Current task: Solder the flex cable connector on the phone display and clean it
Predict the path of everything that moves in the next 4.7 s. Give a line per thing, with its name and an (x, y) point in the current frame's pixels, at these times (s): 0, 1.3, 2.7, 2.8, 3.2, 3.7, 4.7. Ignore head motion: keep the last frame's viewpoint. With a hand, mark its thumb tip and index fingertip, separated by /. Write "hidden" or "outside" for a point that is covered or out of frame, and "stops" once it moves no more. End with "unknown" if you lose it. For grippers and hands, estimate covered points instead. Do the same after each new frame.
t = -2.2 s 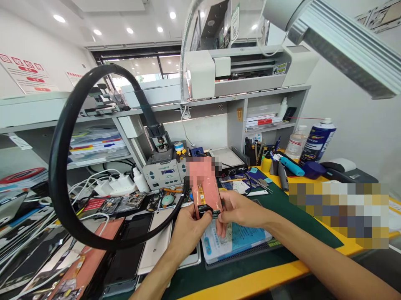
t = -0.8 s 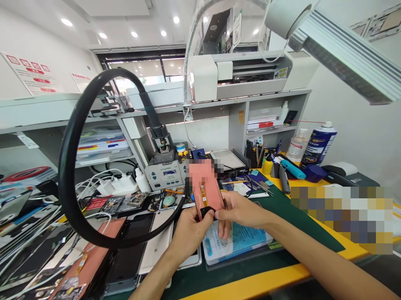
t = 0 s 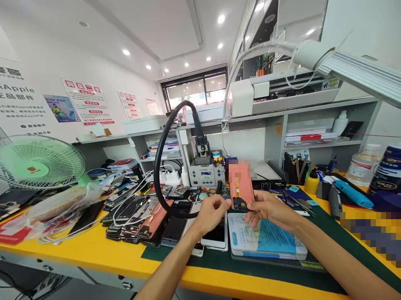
phone display with copper-pink back and flex cable: (241, 187) (242, 189) (238, 195) stops
white charging cable: (139, 192) (142, 187) (137, 191) (137, 191) (137, 191) (139, 183) (142, 169)
left hand: (231, 201)/(227, 213) (140, 199)/(138, 193) (150, 209)/(150, 203) (151, 205)/(151, 199) (168, 195)/(168, 190) unknown
right hand: (244, 206)/(243, 202) (246, 211)/(241, 206) (244, 215)/(240, 213) stops

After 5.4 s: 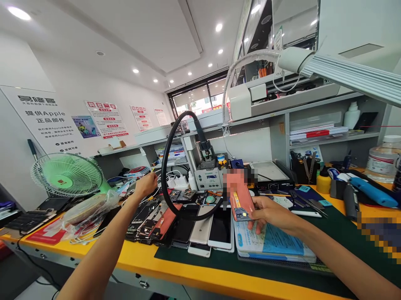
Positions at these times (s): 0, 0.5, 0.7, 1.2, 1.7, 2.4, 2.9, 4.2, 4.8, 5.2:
phone display with copper-pink back and flex cable: (240, 197) (240, 196) (240, 197) (236, 196) (238, 189) (222, 195) (236, 209) (242, 212) (248, 205) (253, 213)
white charging cable: (156, 178) (156, 183) (155, 188) (152, 194) stops
left hand: (160, 181)/(158, 177) (161, 190)/(160, 185) (155, 192)/(153, 190) (204, 215)/(202, 213) (245, 209)/(231, 189) (212, 193)/(234, 198) (225, 207)/(245, 211) (230, 209)/(252, 216) (243, 185)/(266, 202) (242, 189)/(267, 207)
right hand: (246, 216)/(243, 212) (246, 216)/(243, 213) (246, 217)/(243, 214) (242, 218)/(241, 217) (240, 218)/(240, 215) (252, 192)/(244, 193) (248, 196)/(247, 198) (247, 192)/(249, 187) (254, 184)/(254, 181) (256, 181)/(253, 186)

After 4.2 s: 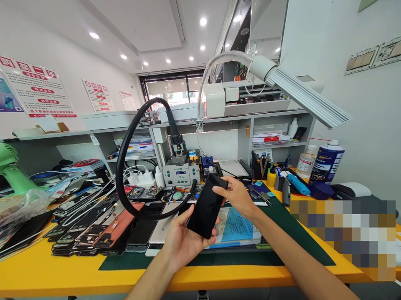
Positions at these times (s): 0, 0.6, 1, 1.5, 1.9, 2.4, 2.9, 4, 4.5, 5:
phone display with copper-pink back and flex cable: (207, 207) (213, 200) (217, 207) (213, 207) (196, 194) (200, 198) (202, 200) stops
small white cleaning cloth: hidden hidden hidden hidden hidden hidden (223, 187) (217, 189) (212, 197) (210, 200)
left hand: (195, 205)/(215, 210) (210, 181)/(229, 197) (210, 185)/(229, 201) (218, 198)/(226, 205) (195, 181)/(208, 187) (199, 184)/(212, 189) (200, 184)/(212, 190) (202, 185)/(215, 192) (204, 186)/(214, 194) (206, 187)/(213, 195)
right hand: (213, 188)/(216, 183) (220, 179)/(221, 177) (222, 177)/(219, 182) (235, 168)/(233, 172) (229, 180)/(230, 182) (229, 195)/(231, 190) (224, 179)/(224, 184) (213, 185)/(213, 186) (209, 199)/(216, 196) (208, 199)/(220, 213)

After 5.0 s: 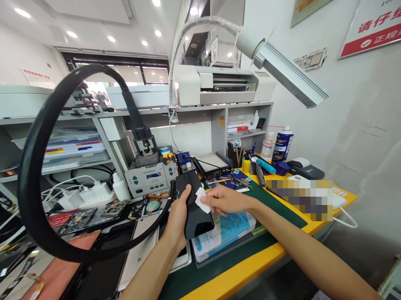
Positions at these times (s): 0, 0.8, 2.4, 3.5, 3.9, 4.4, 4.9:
small white cleaning cloth: (202, 200) (205, 215) (204, 201) (205, 194) (205, 189) (206, 187) (209, 182)
left hand: (193, 187)/(200, 193) (193, 184)/(203, 193) (191, 185)/(201, 190) (184, 184)/(200, 182) (184, 183)/(203, 183) (185, 184)/(208, 189) (192, 185)/(212, 194)
right hand: (201, 199)/(216, 211) (204, 221)/(218, 229) (200, 204)/(217, 217) (200, 195)/(217, 209) (201, 190)/(216, 203) (202, 185)/(217, 197) (208, 177)/(208, 183)

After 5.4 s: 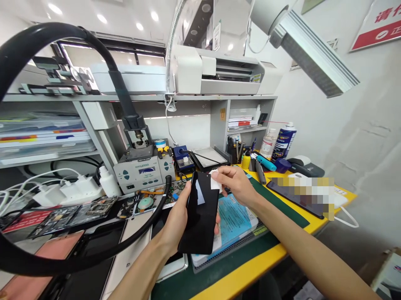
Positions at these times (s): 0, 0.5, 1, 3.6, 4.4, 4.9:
phone display with copper-pink back and flex cable: (200, 212) (204, 219) (203, 216) (199, 212) (197, 210) (185, 178)
small white cleaning cloth: (216, 181) (209, 179) (220, 180) (213, 179) (214, 189) (205, 194)
left hand: (194, 184)/(219, 210) (201, 186)/(224, 219) (198, 183)/(221, 208) (181, 186)/(214, 198) (178, 184)/(211, 199) (180, 182)/(190, 183)
right hand: (213, 174)/(215, 185) (207, 175)/(212, 187) (214, 174)/(225, 187) (208, 175)/(213, 173) (205, 180)/(209, 185) (203, 181)/(204, 187)

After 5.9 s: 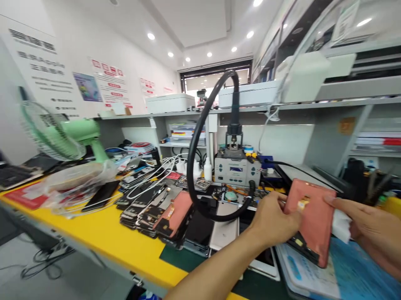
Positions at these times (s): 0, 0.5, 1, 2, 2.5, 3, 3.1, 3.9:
phone display with copper-pink back and flex cable: (309, 221) (302, 224) (303, 227) (301, 223) (283, 208) (276, 202) (275, 202) (286, 209)
small white cleaning cloth: (341, 226) (336, 224) (330, 222) (325, 210) (317, 245) (316, 251) (312, 249) (323, 247)
left hand: (300, 214)/(293, 203) (301, 212)/(298, 207) (303, 206)/(311, 202) (305, 199)/(306, 203) (285, 187)/(285, 190) (276, 183)/(279, 185) (273, 182)/(279, 185) (281, 184)/(296, 193)

